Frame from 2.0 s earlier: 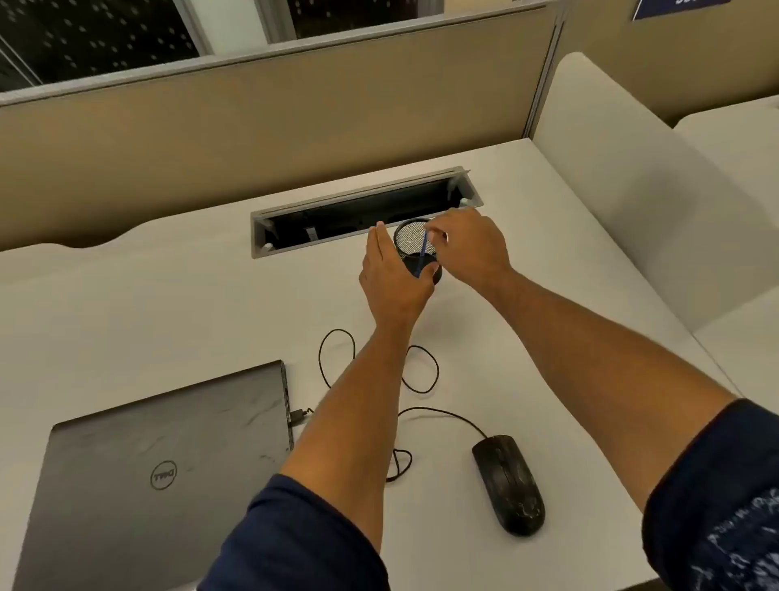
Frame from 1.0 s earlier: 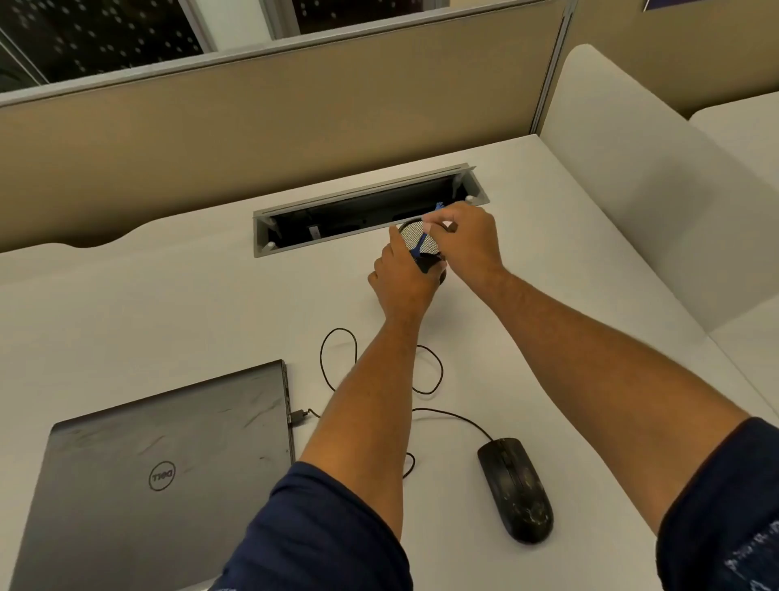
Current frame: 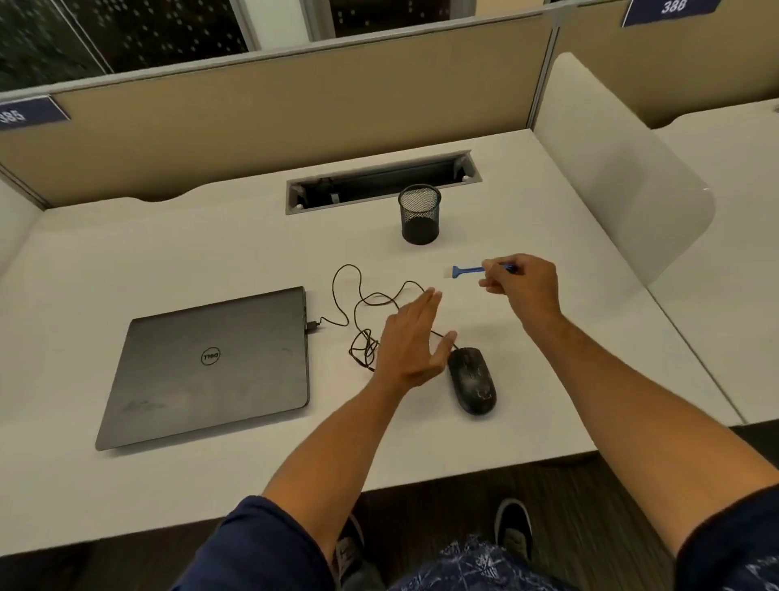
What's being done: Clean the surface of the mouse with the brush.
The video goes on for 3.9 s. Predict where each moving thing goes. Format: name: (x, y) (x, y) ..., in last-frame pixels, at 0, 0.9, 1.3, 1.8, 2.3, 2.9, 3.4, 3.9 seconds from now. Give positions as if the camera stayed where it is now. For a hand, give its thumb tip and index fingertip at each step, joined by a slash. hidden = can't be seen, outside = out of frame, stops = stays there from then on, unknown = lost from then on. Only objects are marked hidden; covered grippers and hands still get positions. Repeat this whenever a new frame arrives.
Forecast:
small blue brush: (477, 269) (504, 344) (504, 353) (498, 345) (496, 340) (504, 335) (511, 352) (506, 366)
left hand: (454, 332)/(435, 290) (487, 416)/(449, 340) (487, 413)/(451, 341) (486, 411)/(452, 344) (486, 410)/(450, 344) (484, 407)/(448, 342) stops
right hand: (487, 263)/(490, 266) (513, 341)/(511, 346) (511, 347)/(512, 359) (503, 337)/(506, 348) (498, 330)/(501, 343) (508, 326)/(508, 338) (516, 345)/(516, 353) (509, 358)/(508, 366)

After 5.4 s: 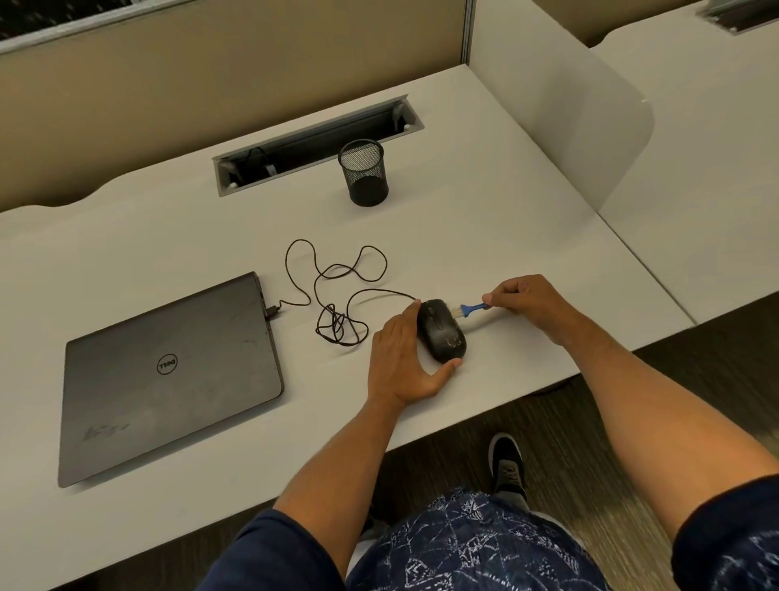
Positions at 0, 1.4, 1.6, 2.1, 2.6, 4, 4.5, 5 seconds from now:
small blue brush: (481, 306) (483, 298) (477, 320) (489, 327) (472, 330) (464, 321) (483, 332) (472, 339)
right hand: (484, 297)/(484, 305) (483, 289)/(484, 297) (478, 313)/(482, 320) (488, 320)/(489, 323) (470, 322)/(474, 327) (462, 313)/(464, 317) (476, 328)/(483, 330) (467, 332)/(472, 335)

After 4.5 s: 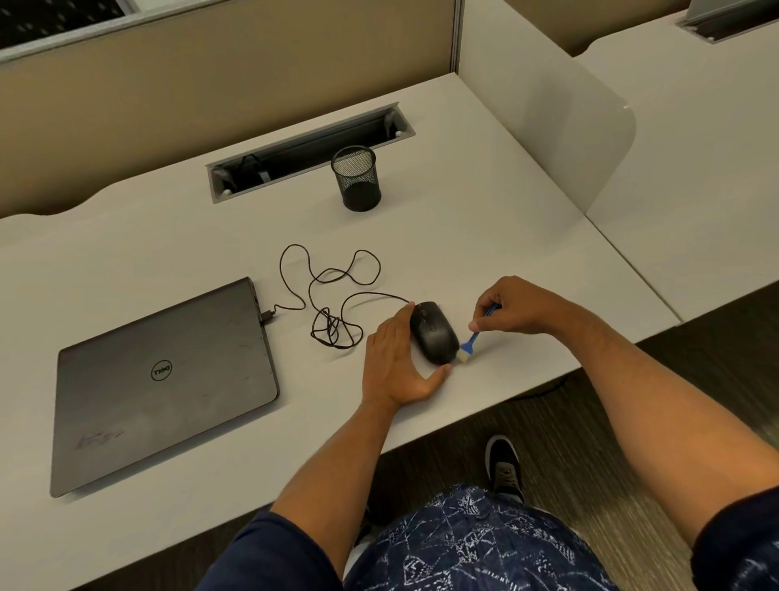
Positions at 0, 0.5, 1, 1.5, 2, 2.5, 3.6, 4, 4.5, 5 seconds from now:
small blue brush: (476, 333) (465, 340) (469, 321) (432, 288) (415, 295) (398, 320) (408, 332) (395, 321) (385, 336) (387, 354)
left hand: (450, 365)/(412, 306) (450, 363)/(411, 306) (456, 365)/(412, 304) (425, 302)/(422, 297) (417, 299)/(417, 303) (392, 321)/(398, 329) (405, 333)/(404, 341) (393, 323)/(392, 331) (385, 335)/(382, 342) (391, 348)/(384, 357)
right hand: (469, 330)/(476, 331) (460, 333)/(465, 336) (466, 313)/(472, 318) (450, 281)/(438, 292) (432, 311)/(428, 309) (448, 360)/(436, 305) stops

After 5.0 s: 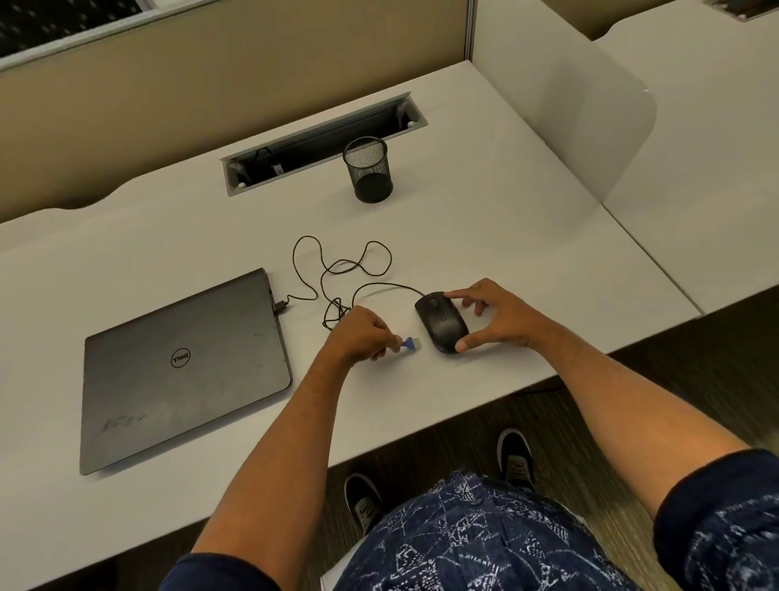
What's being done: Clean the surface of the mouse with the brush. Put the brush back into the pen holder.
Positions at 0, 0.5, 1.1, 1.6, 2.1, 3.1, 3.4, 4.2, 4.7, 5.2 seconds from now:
small blue brush: (398, 344) (413, 322) (418, 327) (425, 326) (411, 297) (417, 311) (393, 307) (413, 298) (421, 280) (427, 269)
left hand: (401, 338)/(394, 347) (411, 321)/(408, 331) (415, 325)/(412, 334) (420, 323)/(417, 332) (406, 295)/(408, 306) (415, 309)/(411, 321) (392, 305)/(393, 318) (411, 291)/(411, 307) (418, 281)/(423, 291) (430, 274)/(433, 279)
right hand: (458, 348)/(448, 294) (458, 348)/(447, 295) (467, 312)/(451, 294) (457, 330)/(450, 292) (457, 331)/(450, 290) (457, 332)/(450, 291) (457, 332)/(451, 291) (456, 332)/(452, 289) (455, 302)/(455, 281) (438, 288)/(436, 288)

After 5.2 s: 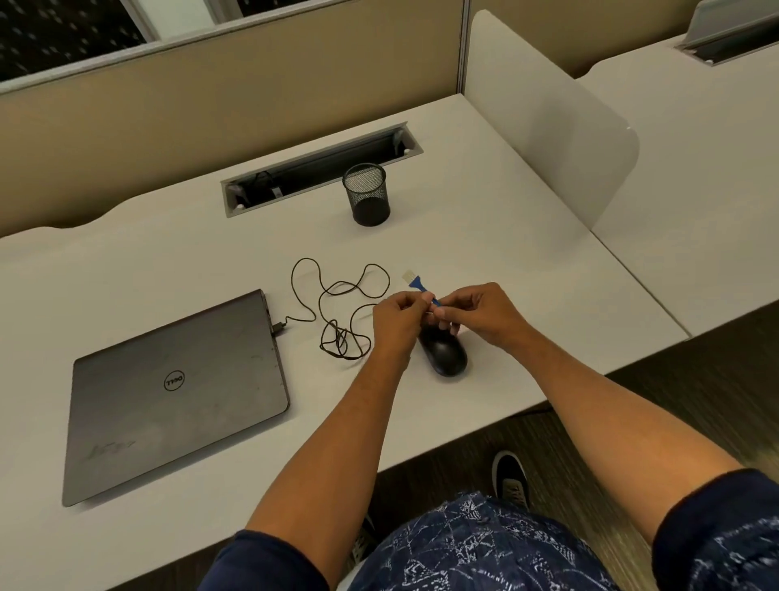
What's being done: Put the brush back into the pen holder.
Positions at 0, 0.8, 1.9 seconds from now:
small blue brush: (426, 292) (387, 168) (375, 188)
left hand: (428, 297)/(432, 302) (377, 197)/(375, 189) (374, 220)/(357, 187)
right hand: (437, 310)/(435, 311) (404, 173)/(413, 172) (381, 192)/(375, 173)

